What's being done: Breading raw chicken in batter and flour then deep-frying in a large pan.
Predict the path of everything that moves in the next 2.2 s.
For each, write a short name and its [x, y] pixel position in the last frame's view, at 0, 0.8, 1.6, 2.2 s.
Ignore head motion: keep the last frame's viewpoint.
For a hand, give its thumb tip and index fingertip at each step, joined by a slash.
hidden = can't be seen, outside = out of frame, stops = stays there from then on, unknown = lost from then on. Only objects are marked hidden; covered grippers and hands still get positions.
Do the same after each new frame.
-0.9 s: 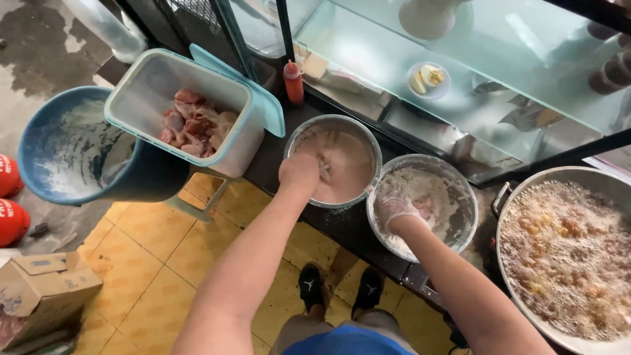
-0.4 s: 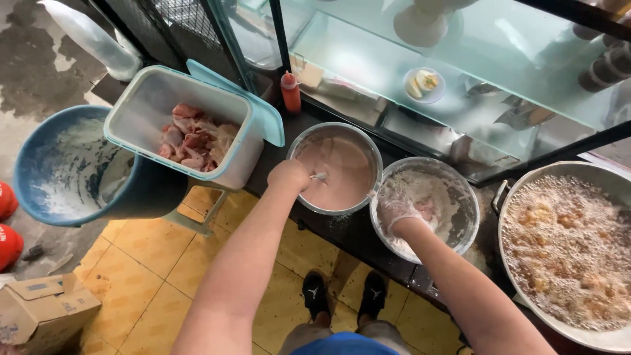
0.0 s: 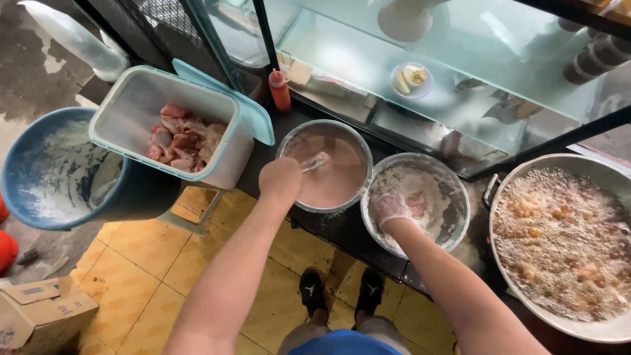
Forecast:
batter-coated chicken piece: [322, 159] [333, 149] [329, 146] [328, 147]
left hand: [292, 174]/[291, 176] [288, 177]/[280, 179] [285, 176]/[276, 177] [282, 177]/[273, 176]
right hand: [378, 209]/[376, 201] [433, 201]/[430, 192] [397, 234]/[403, 226] [401, 181]/[394, 185]

